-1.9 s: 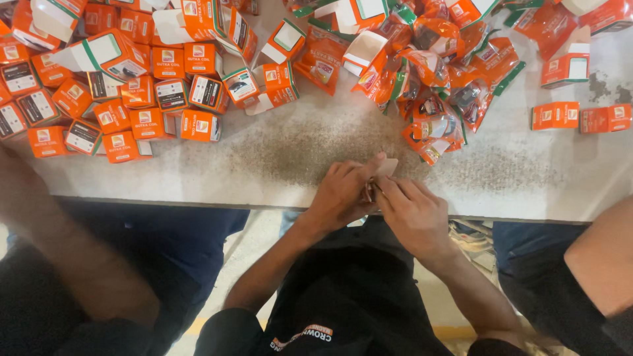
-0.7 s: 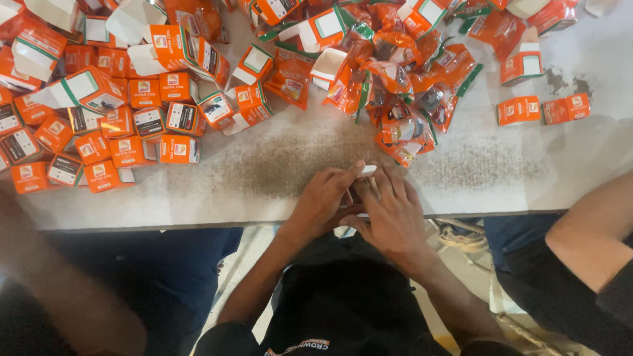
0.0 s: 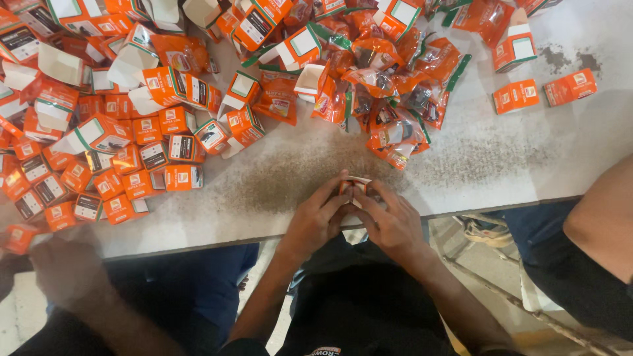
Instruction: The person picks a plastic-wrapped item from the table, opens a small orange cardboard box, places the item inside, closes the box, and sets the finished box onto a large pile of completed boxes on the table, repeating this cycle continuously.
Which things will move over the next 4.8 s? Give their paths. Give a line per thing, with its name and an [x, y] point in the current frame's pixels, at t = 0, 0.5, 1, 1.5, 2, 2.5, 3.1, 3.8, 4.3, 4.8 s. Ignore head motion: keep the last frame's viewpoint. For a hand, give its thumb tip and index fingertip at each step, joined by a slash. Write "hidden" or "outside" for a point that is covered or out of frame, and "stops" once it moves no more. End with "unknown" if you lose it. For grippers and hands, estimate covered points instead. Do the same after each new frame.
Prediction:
small orange cardboard box: [354, 191] [356, 204] [356, 200] [410, 187] [567, 121] [567, 121] hidden hidden hidden hidden
small orange cardboard box: [242, 127] [242, 127] [242, 127] [242, 127] [292, 153] [343, 194] [356, 184] [368, 194] [369, 193] [371, 198]
orange plastic-wrapped item: [398, 135] [398, 135] [398, 135] [398, 135] [386, 136] [405, 192] [400, 192] [377, 197] [375, 200] [371, 195]
left hand: [349, 209]/[351, 190] [350, 213]/[351, 203] [352, 222]/[349, 211] [307, 173]/[299, 143] [300, 164]/[291, 140] [364, 217]/[349, 184] [363, 202]/[363, 186] [372, 212]/[353, 160] [371, 210]/[367, 160] [372, 216]/[368, 170]
right hand: [359, 213]/[355, 192] [363, 222]/[362, 202] [359, 212]/[356, 200] [409, 203]/[411, 184] [392, 142]/[386, 112] [420, 176]/[412, 166] [392, 207]/[413, 167] [375, 211]/[379, 174] [382, 239]/[381, 189] [374, 195]/[371, 192]

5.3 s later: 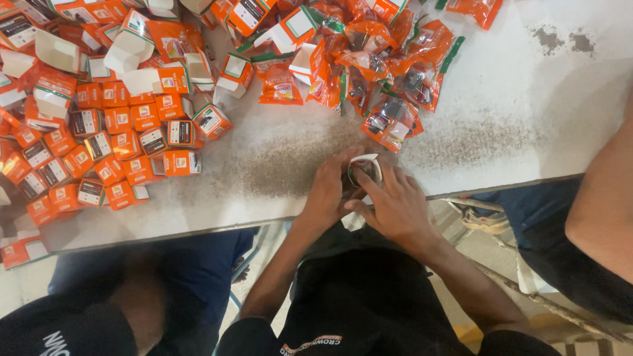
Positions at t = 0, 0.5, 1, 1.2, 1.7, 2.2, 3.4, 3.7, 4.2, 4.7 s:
small orange cardboard box: [363, 174] [362, 168] [359, 171] [360, 174] [360, 169] [362, 172] [551, 84] [551, 84] [551, 84] hidden
small orange cardboard box: [234, 74] [234, 74] [234, 74] [234, 74] [234, 74] [234, 74] [324, 128] [375, 154] [354, 134] [363, 172]
orange plastic-wrapped item: [392, 123] [392, 123] [392, 123] [392, 123] [392, 123] [392, 123] [383, 111] [412, 175] [394, 145] [418, 170]
left hand: [365, 190]/[351, 151] [358, 189]/[356, 165] [358, 185]/[348, 175] [355, 192]/[355, 175] [358, 187]/[354, 180] [363, 190]/[357, 183] [322, 145]/[330, 134] [373, 157]/[383, 141] [361, 151]/[339, 122] [385, 183]/[363, 126]
right hand: [350, 208]/[357, 169] [361, 193]/[363, 166] [366, 187]/[373, 182] [369, 192]/[372, 169] [368, 179]/[364, 169] [372, 184]/[367, 174] [384, 138]/[386, 113] [430, 166]/[433, 152] [394, 157]/[404, 139] [424, 171]/[438, 156]

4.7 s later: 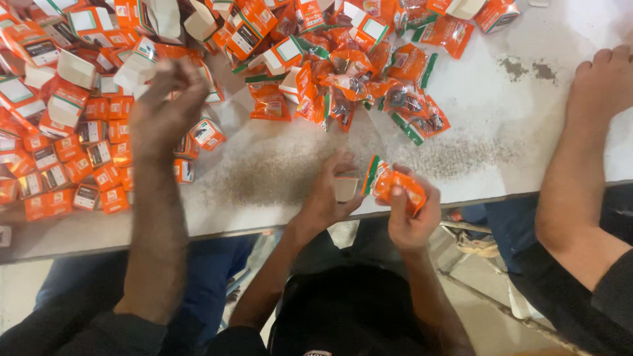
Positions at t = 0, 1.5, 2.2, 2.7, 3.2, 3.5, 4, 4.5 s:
small orange cardboard box: [345, 188] [363, 186] [363, 186] [360, 190] [351, 183] [353, 184] [356, 193] [355, 190]
orange plastic-wrapped item: [396, 187] [361, 191] [370, 190] [356, 191] hidden hidden hidden hidden
left hand: [367, 200]/[346, 146] [373, 209]/[371, 175] [373, 206]/[366, 176] [358, 215]/[354, 170] [346, 202]/[348, 181] [344, 201]/[352, 184] [349, 212]/[351, 201] [358, 215]/[347, 206]
right hand: [401, 187]/[413, 174] [374, 213]/[362, 183] [366, 192]/[378, 180] [347, 222]/[355, 182] [357, 206]/[360, 179] [358, 204]/[355, 183] [366, 211]/[364, 194] [365, 207]/[357, 194]

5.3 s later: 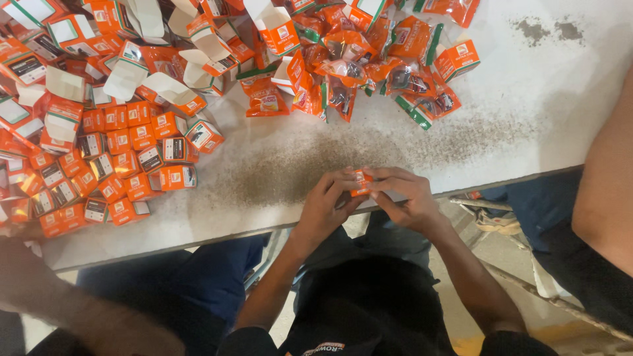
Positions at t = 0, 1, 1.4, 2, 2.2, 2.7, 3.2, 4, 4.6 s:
small orange cardboard box: [360, 183] [361, 176] [410, 149] [448, 131] stops
small orange cardboard box: [289, 74] [289, 74] [289, 74] [309, 168] [330, 163] [346, 168] [347, 175] stops
orange plastic-wrapped item: [339, 99] [339, 99] [339, 99] [335, 82] [388, 144] [347, 174] [347, 184] stops
left hand: [365, 197]/[358, 184] [368, 194]/[360, 190] [299, 125]/[290, 100] [331, 174]/[317, 162] [349, 182]/[331, 149] [359, 194]/[344, 139] [362, 198]/[354, 152] stops
right hand: [375, 193]/[370, 185] [392, 198]/[376, 186] [410, 166]/[413, 158] [341, 106]/[330, 79] [386, 148]/[399, 125] [353, 203]/[359, 168] [366, 187]/[363, 181] [345, 215]/[353, 170] [346, 216]/[352, 176]

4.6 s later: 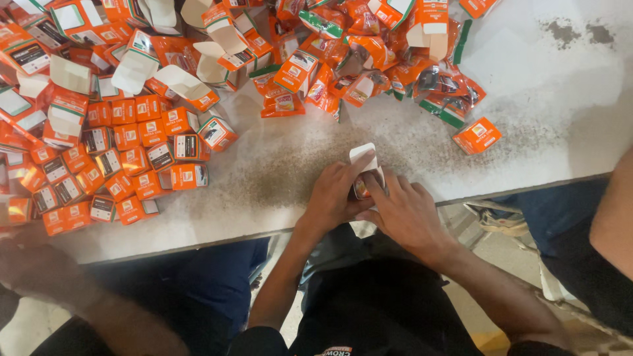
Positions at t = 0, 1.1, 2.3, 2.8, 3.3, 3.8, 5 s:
small orange cardboard box: [366, 179] [366, 179] [363, 179] [426, 109] stops
small orange cardboard box: [296, 71] [296, 71] [296, 71] [296, 70] [325, 160] [339, 175] [358, 180]
orange plastic-wrapped item: [324, 92] [324, 92] [324, 92] [324, 92] [368, 156] [398, 178] [355, 187]
left hand: [373, 200]/[370, 154] [364, 194]/[362, 187] [366, 198]/[359, 194] [288, 70]/[286, 58] [319, 157]/[325, 149] [357, 190]/[345, 150] [370, 200]/[356, 149]
right hand: [362, 218]/[369, 177] [372, 196]/[372, 186] [377, 202]/[369, 190] [336, 132]/[335, 103] [369, 173]/[364, 141] [398, 191]/[406, 167] [363, 199]/[359, 175]

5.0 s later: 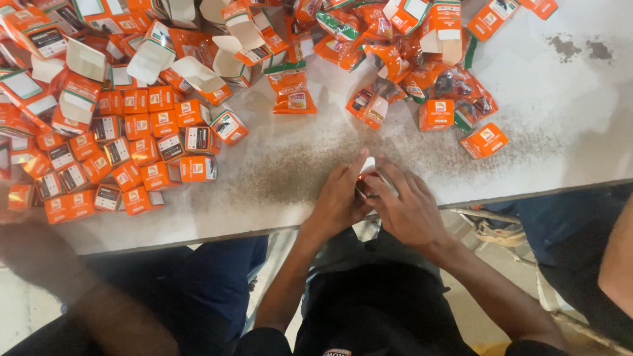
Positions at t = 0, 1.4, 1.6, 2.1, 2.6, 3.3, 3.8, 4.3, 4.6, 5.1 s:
small orange cardboard box: [365, 181] [369, 179] [368, 180] [367, 179] [371, 180] [372, 181] [375, 184] [510, 104] [630, 57] [630, 57]
small orange cardboard box: [408, 12] [408, 12] [408, 12] [408, 12] [408, 12] [408, 12] [408, 12] [408, 12] [408, 12] outside
orange plastic-wrapped item: [371, 105] [371, 105] [371, 105] [371, 105] [371, 105] [371, 105] [371, 105] [390, 107] [412, 172] [414, 186]
left hand: [375, 202]/[365, 150] [361, 197]/[361, 175] [361, 197]/[362, 177] [360, 197]/[362, 175] [361, 191]/[361, 183] [368, 204]/[362, 194] [369, 197]/[359, 191] [362, 130]/[370, 98] [369, 181]/[366, 174] [433, 3]/outside
right hand: [370, 200]/[367, 176] [368, 198]/[377, 170] [376, 205]/[384, 177] [370, 200]/[367, 178] [377, 195]/[381, 185] [378, 197]/[373, 188] [390, 205]/[373, 186] [470, 144]/[482, 123] [375, 186]/[380, 160] [391, 188]/[388, 176]

